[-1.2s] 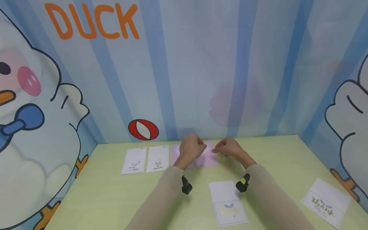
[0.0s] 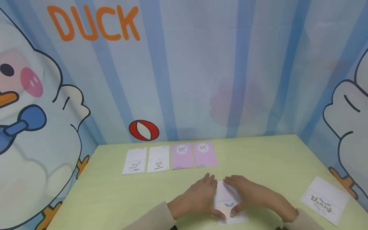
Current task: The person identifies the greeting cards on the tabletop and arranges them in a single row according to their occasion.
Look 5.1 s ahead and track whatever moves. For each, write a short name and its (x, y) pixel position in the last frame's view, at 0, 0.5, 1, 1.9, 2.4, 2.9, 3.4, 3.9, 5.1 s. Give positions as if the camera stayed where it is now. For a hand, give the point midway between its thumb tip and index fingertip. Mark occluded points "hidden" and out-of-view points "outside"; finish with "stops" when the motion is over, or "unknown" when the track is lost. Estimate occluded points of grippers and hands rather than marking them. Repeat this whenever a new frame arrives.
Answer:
white thank-you card: (228, 201) (228, 200) (229, 201) (229, 203) (226, 197) (228, 178) (229, 161) (229, 154) (229, 152)
left hand: (217, 191) (220, 194) (216, 192) (217, 192) (217, 183) (216, 169) (217, 154) (217, 150) (216, 149)
right hand: (224, 190) (225, 193) (224, 193) (228, 191) (229, 187) (233, 171) (234, 154) (234, 147) (233, 148)

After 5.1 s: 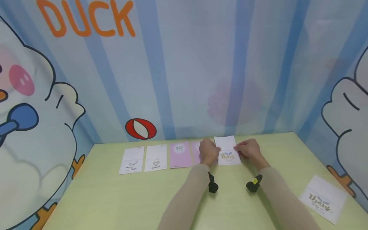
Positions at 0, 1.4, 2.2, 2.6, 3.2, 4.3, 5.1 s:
white thank-you card: (324, 198) (324, 198) (324, 198) (324, 198) (323, 198) (315, 204) (316, 204)
left hand: (215, 148) (221, 144) (273, 169) (283, 180) (289, 183) (302, 192) (301, 191)
right hand: (231, 146) (233, 145) (283, 166) (301, 179) (307, 183) (299, 185) (304, 185)

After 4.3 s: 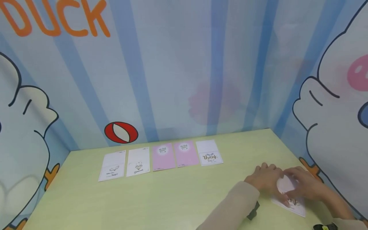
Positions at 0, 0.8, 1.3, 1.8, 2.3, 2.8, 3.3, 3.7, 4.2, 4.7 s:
white thank-you card: (289, 194) (290, 194) (290, 194) (286, 188) (274, 178) (258, 172) (243, 164) (238, 153) (236, 147) (234, 147)
left hand: (278, 184) (278, 183) (274, 184) (268, 182) (254, 171) (243, 164) (228, 157) (224, 146) (222, 144) (217, 145)
right hand: (276, 177) (280, 177) (279, 180) (279, 169) (272, 161) (258, 163) (244, 157) (242, 148) (239, 141) (237, 142)

